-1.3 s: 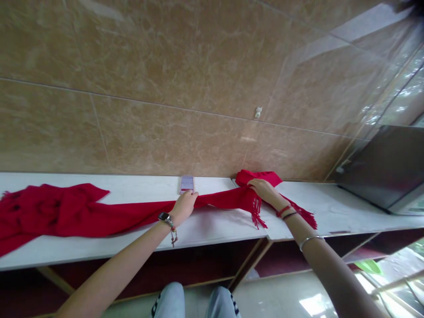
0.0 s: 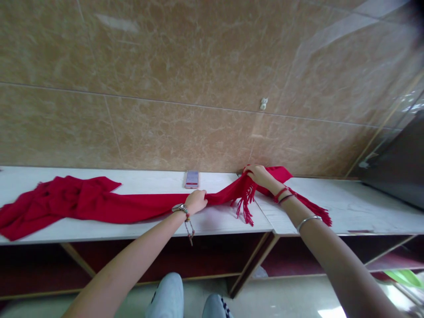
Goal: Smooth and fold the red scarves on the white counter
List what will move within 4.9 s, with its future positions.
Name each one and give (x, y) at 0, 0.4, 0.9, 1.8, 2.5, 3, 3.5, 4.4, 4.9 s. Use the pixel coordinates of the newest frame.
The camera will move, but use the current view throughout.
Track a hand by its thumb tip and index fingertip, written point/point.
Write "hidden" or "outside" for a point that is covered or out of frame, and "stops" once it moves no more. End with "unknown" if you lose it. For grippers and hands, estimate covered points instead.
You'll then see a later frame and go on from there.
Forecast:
red fringed scarf: (166, 204) (160, 208) (159, 209) (161, 206) (162, 205) (164, 204) (164, 204) (160, 205) (182, 190)
left hand: (202, 201)/(206, 199) (195, 196)/(199, 196) (194, 200)/(196, 199) (199, 200)/(201, 199) (199, 191)/(202, 190) (198, 191)/(207, 189) (198, 188)/(206, 187) (193, 192)/(200, 189) (173, 188)/(180, 187)
right hand: (248, 173)/(244, 175) (252, 179)/(246, 178) (259, 186)/(251, 188) (257, 183)/(250, 183) (256, 173)/(251, 174) (255, 169)/(252, 169) (254, 168)/(249, 166) (254, 169)/(250, 169) (262, 154)/(258, 155)

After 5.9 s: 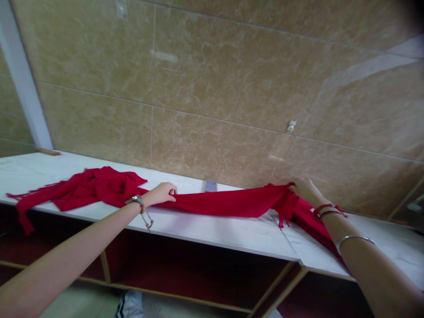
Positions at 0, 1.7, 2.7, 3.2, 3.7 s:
red fringed scarf: (195, 203) (198, 211) (200, 212) (198, 213) (201, 213)
left hand: (176, 199)/(174, 197) (182, 198)/(182, 200) (191, 213)/(184, 197) stops
right hand: (291, 186)/(287, 187) (268, 225)/(263, 225) (246, 211)/(247, 205) (209, 208)/(209, 201) (258, 208)/(258, 205)

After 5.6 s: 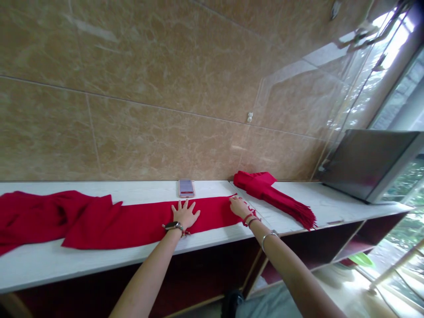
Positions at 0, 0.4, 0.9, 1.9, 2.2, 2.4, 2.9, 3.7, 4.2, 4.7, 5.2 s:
red fringed scarf: (159, 222) (157, 221) (156, 222) (158, 219) (157, 222) (155, 225) (156, 225) (156, 225) (157, 226) (172, 221) (178, 216)

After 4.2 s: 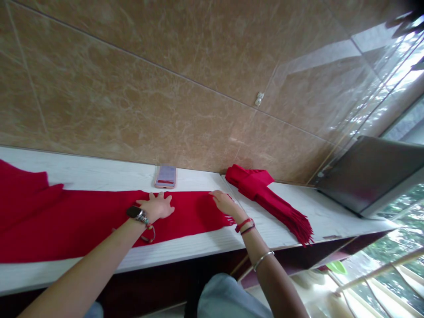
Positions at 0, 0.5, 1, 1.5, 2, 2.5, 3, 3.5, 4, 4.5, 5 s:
red fringed scarf: (116, 220) (133, 218) (141, 214) (138, 215) (132, 215) (126, 215) (119, 214) (122, 212) (127, 209) stops
right hand: (217, 197)/(210, 193) (233, 199)/(224, 199) (242, 208)/(235, 211) (249, 212)/(244, 216) (253, 213)/(249, 219) (220, 218)/(215, 208) (210, 222)/(205, 205) (188, 222)/(183, 202) (169, 232)/(162, 232) (167, 239)/(166, 241) (170, 240)/(169, 241)

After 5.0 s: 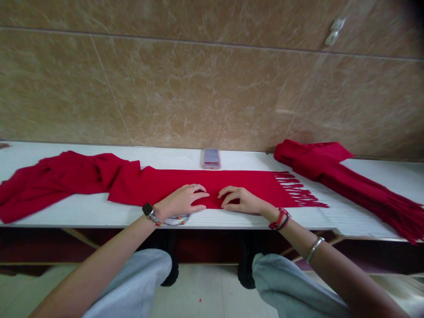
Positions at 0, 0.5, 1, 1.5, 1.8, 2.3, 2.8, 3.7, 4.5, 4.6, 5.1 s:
red fringed scarf: (189, 183) (189, 183) (192, 182) (192, 187) (191, 188) (190, 187) (193, 188) (191, 190) (195, 187) (197, 187) (201, 188)
left hand: (206, 207)/(210, 196) (185, 203)/(205, 198) (195, 196)/(196, 197) (178, 200)/(185, 201) (166, 199)/(169, 202) (152, 201)/(158, 202) (149, 204)/(150, 206) (143, 209)/(146, 210) (153, 189)/(160, 179) (153, 191)/(160, 180) (158, 199)/(160, 182)
right hand: (224, 209)/(223, 211) (224, 207)/(218, 200) (219, 207)/(211, 198) (217, 205)/(215, 207) (208, 210)/(202, 206) (179, 206)/(181, 207) (167, 208)/(170, 209) (163, 208)/(167, 212) (163, 198)/(168, 199) (164, 196)/(166, 190) (164, 210)/(163, 193)

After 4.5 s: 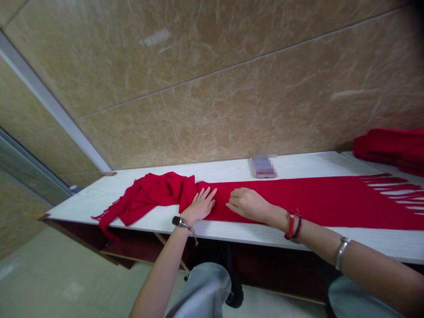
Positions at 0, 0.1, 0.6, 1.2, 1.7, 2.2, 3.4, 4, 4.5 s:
red fringed scarf: (255, 196) (256, 197) (260, 197) (265, 198) (265, 197) (266, 198) (261, 197) (257, 201) (257, 199)
left hand: (213, 199)/(216, 189) (213, 201)/(216, 191) (218, 209)/(216, 192) (212, 213)/(221, 211) (218, 211)/(220, 214) (216, 216)/(224, 220) (229, 215)/(223, 199) (227, 216)/(222, 199) (230, 198)/(224, 187)
right hand: (226, 208)/(229, 208) (226, 206)/(225, 200) (229, 220)/(223, 203) (236, 224)/(230, 212) (238, 214)/(238, 217) (240, 221)/(234, 223) (239, 214)/(235, 198) (380, 218)/(360, 210) (239, 198)/(237, 184)

